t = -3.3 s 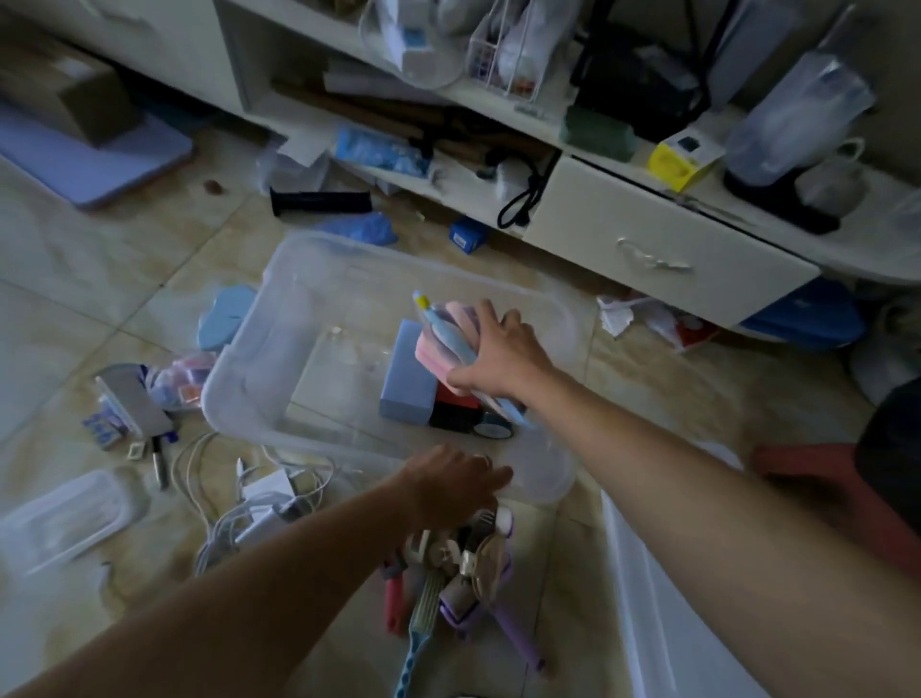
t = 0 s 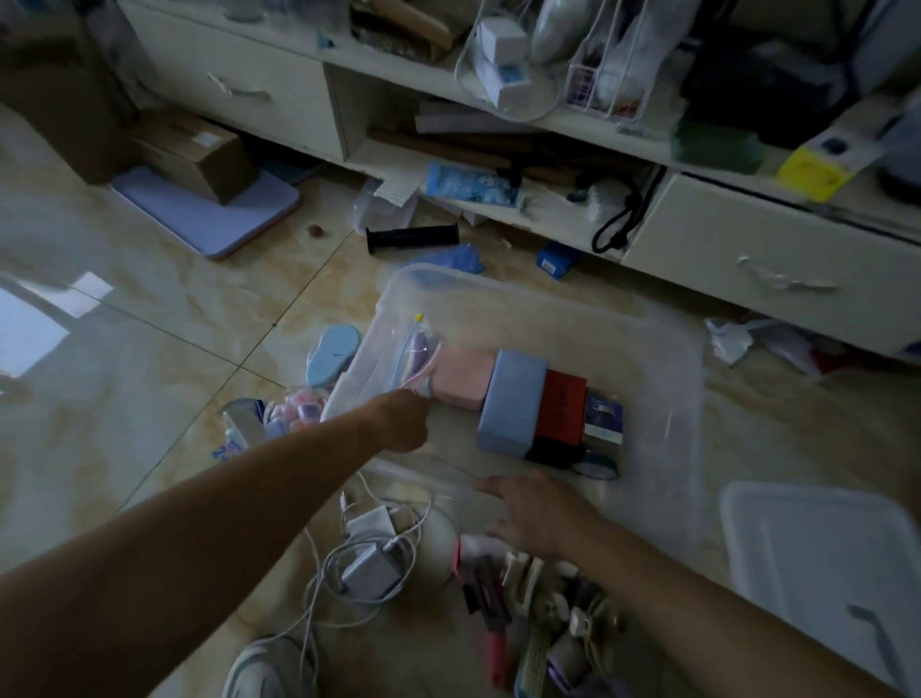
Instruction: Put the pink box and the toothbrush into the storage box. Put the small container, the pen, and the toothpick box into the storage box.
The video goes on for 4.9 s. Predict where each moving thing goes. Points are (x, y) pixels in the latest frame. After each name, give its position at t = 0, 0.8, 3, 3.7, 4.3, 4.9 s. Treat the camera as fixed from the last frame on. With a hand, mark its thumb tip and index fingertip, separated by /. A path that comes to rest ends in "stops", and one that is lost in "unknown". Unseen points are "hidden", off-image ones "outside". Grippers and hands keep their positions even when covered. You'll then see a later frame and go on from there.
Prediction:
light blue rounded case: (332, 354) hidden (446, 422) (404, 427) stops
round clear container of pastel items: (295, 413) (295, 413) (295, 413) (295, 361) (295, 306) (503, 440)
left hand: (417, 417)/(420, 405) (324, 299)/(335, 328) (439, 452)/(445, 389) (321, 444)/(329, 383) (308, 340)/(280, 263) (493, 483)/(500, 395)
right hand: (480, 530)/(469, 481) (485, 526)/(482, 505) (446, 437)/(445, 439) (317, 397)/(321, 391) (304, 286)/(305, 287) (517, 435)/(505, 432)

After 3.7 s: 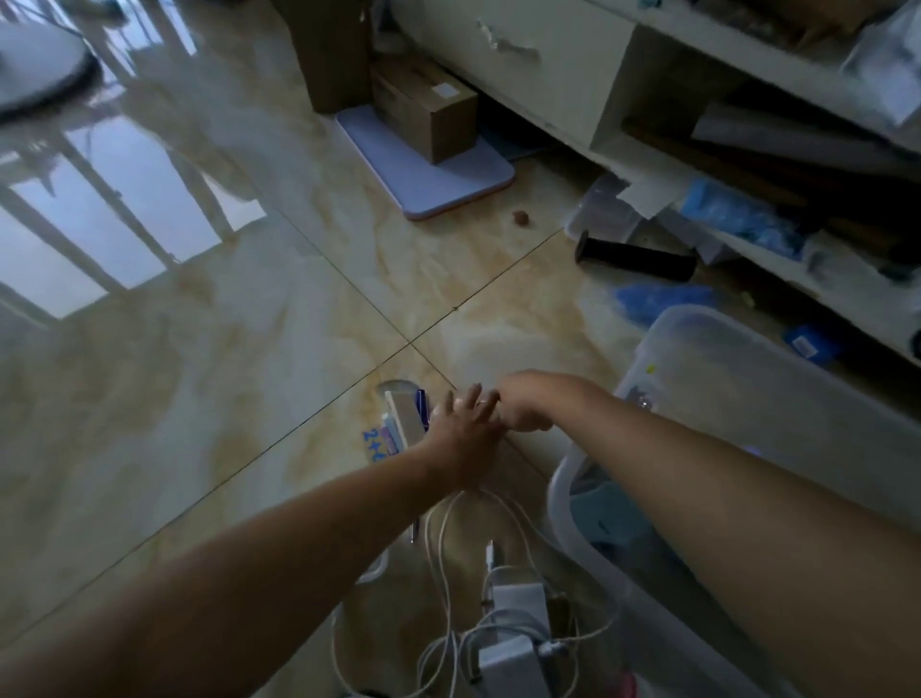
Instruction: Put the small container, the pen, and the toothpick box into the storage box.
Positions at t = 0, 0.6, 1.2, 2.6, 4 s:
round clear container of pastel items: (520, 378) (560, 316) (808, 617) (705, 622) (691, 607)
left hand: (486, 474)/(514, 404) (559, 365)/(560, 255) (773, 674)/(801, 537) (700, 566)/(680, 552) (668, 550)/(660, 534)
right hand: (509, 422)/(508, 413) (568, 291)/(564, 291) (799, 601)/(782, 589) (758, 645)/(743, 639) (724, 603)/(696, 595)

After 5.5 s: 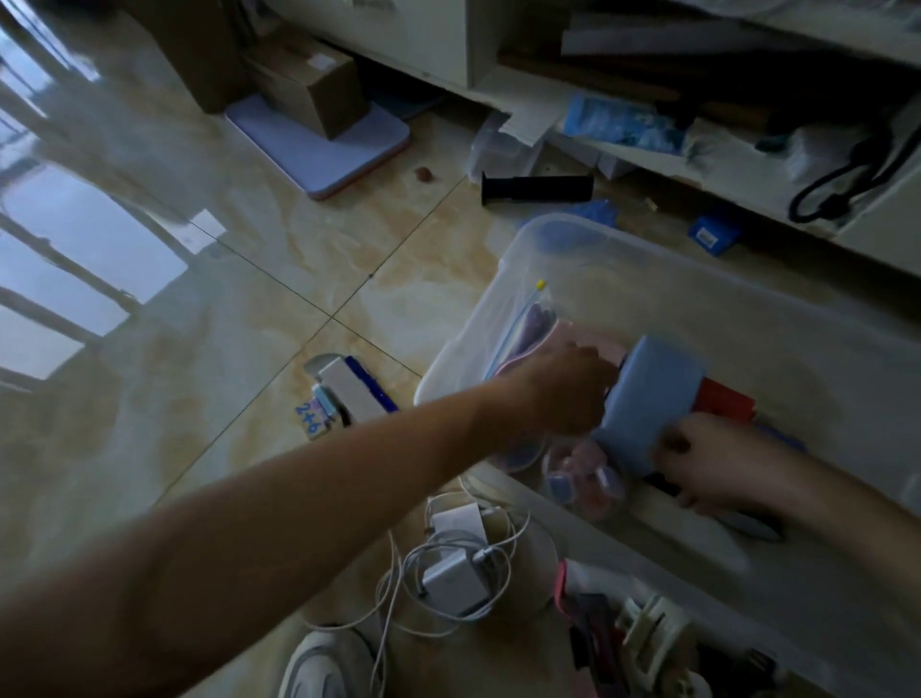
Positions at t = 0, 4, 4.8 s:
small blue packet and clear protractor: (315, 414) (328, 362) (348, 388)
left hand: (602, 399)/(608, 385) (323, 338)/(326, 344) (356, 454)/(347, 412)
right hand: (643, 450)/(656, 472) (309, 289)/(315, 299) (375, 441)/(390, 435)

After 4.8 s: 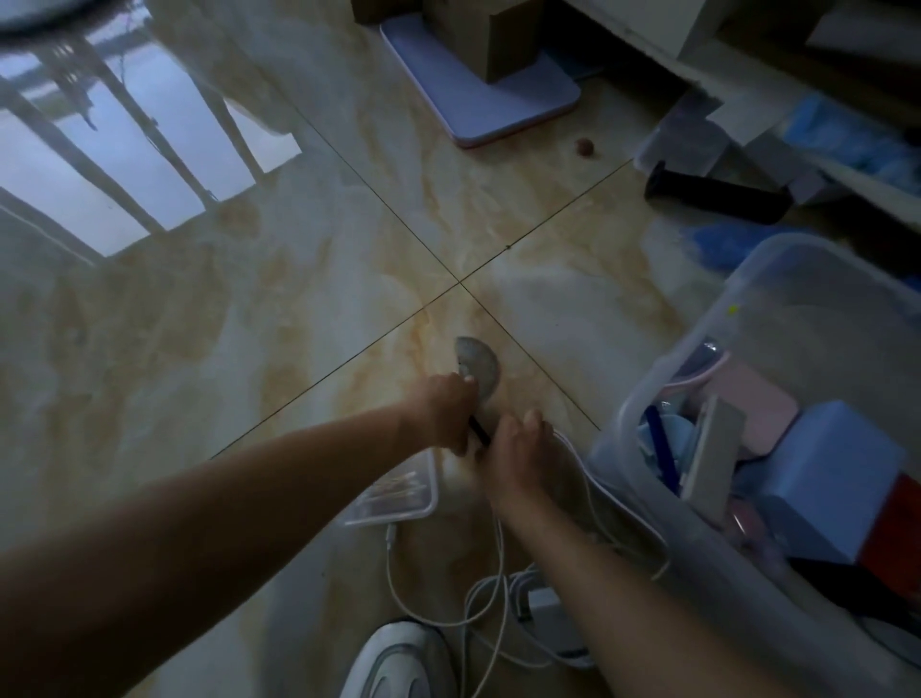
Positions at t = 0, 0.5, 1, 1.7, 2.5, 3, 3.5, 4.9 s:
small blue packet and clear protractor: (475, 368) (430, 384) (382, 401) (361, 415) (653, 179) hidden hidden hidden
black and silver pen: (481, 432) (464, 360) (456, 357) (379, 449) (761, 343) outside hidden (671, 494)
clear toothpick box: (394, 492) (394, 492) (394, 492) (363, 483) (789, 401) outside (818, 631) (863, 651)
left hand: (463, 440)/(459, 391) (448, 412)/(417, 387) (418, 521)/(404, 451) (367, 389)/(356, 381) (653, 86)/(638, 102) (839, 538)/(800, 516) (756, 461)/(713, 445) (777, 420)/(772, 379)
right hand: (488, 433)/(501, 429) (464, 374)/(472, 342) (460, 383)/(461, 343) (354, 489)/(376, 428) (716, 474)/(751, 343) outside/(896, 630) (846, 643)/(886, 610) (821, 458)/(800, 467)

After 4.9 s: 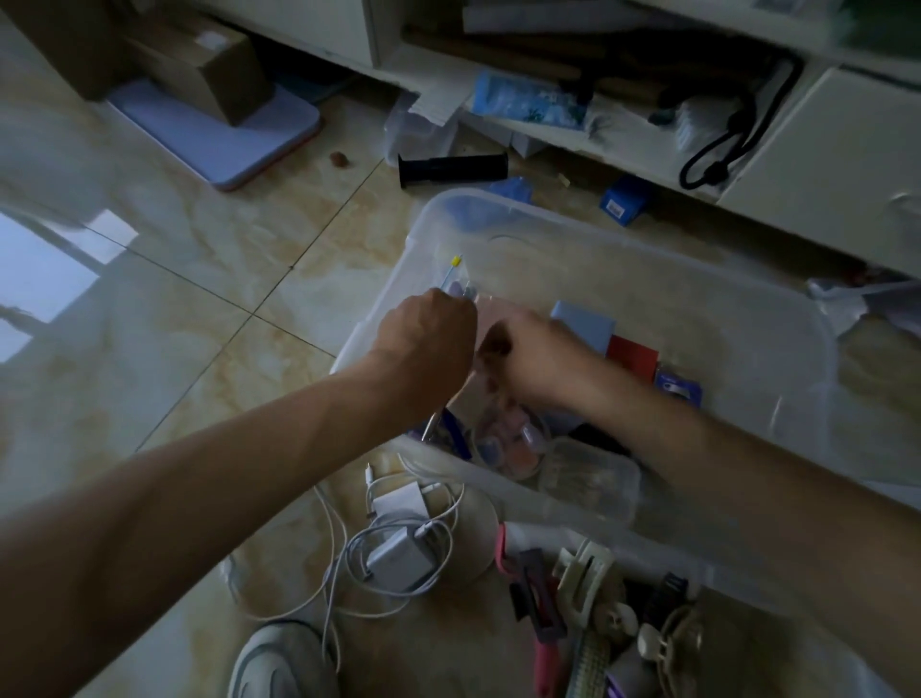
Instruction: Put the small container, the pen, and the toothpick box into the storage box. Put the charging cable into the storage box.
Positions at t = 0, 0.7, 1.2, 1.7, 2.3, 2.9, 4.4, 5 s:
black and silver pen: (432, 423) (443, 396) stops
white charger with cable: (400, 544) (400, 544) (425, 529) (422, 536) (423, 527) (373, 542) (579, 315) (634, 350)
left hand: (442, 337)/(445, 307) (422, 622)/(421, 470) (417, 590)/(417, 481) (412, 587)/(428, 463) (392, 565)/(426, 480) (348, 559)/(394, 485) (560, 356)/(580, 268) (609, 392)/(664, 306)
right hand: (485, 352)/(486, 364) (427, 625)/(435, 554) (433, 549)/(463, 507) (461, 542)/(474, 495) (442, 558)/(449, 512) (389, 548)/(393, 553) (644, 402)/(644, 408) (711, 266)/(687, 284)

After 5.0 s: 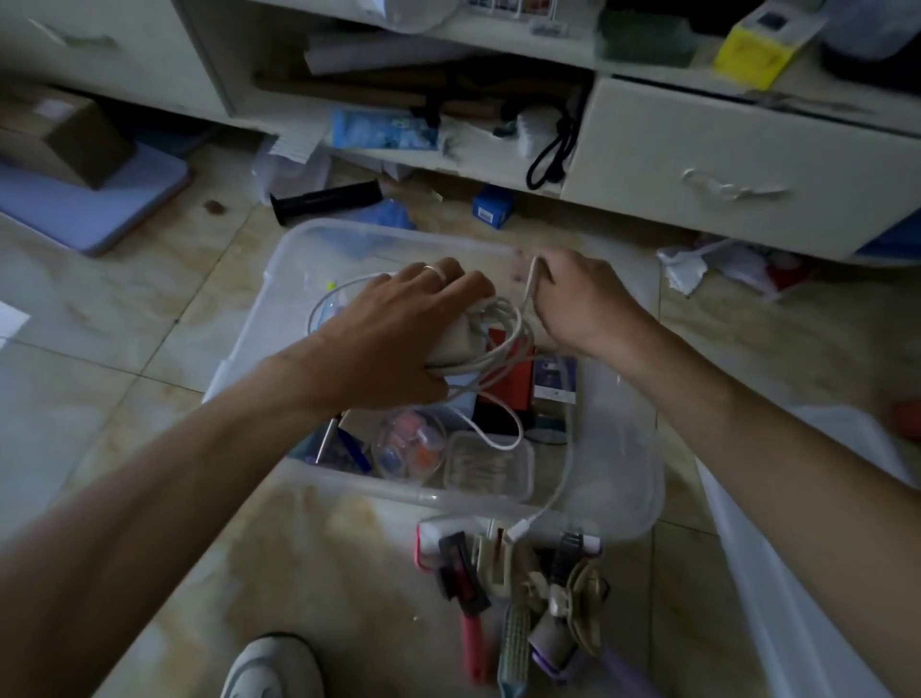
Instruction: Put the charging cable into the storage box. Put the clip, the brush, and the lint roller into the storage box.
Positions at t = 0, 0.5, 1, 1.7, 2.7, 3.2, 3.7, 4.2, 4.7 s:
white charger with cable: (468, 340) (487, 402) (536, 447) (384, 241) (370, 336) (366, 345) (366, 356) (360, 334) (313, 392)
left hand: (448, 380)/(481, 297) (476, 442)/(520, 353) (543, 464)/(548, 363) (425, 272)/(373, 235) (380, 339)/(379, 296) (358, 288)/(338, 271) (405, 357)/(403, 307) (417, 378)/(413, 325) (532, 427)/(515, 299)
right hand: (514, 257)/(509, 274) (503, 324)/(476, 332) (508, 343)/(506, 383) (487, 273)/(414, 318) (424, 302)/(432, 308) (439, 323)/(458, 317) (449, 347)/(456, 349) (418, 337)/(439, 312) (528, 356)/(536, 327)

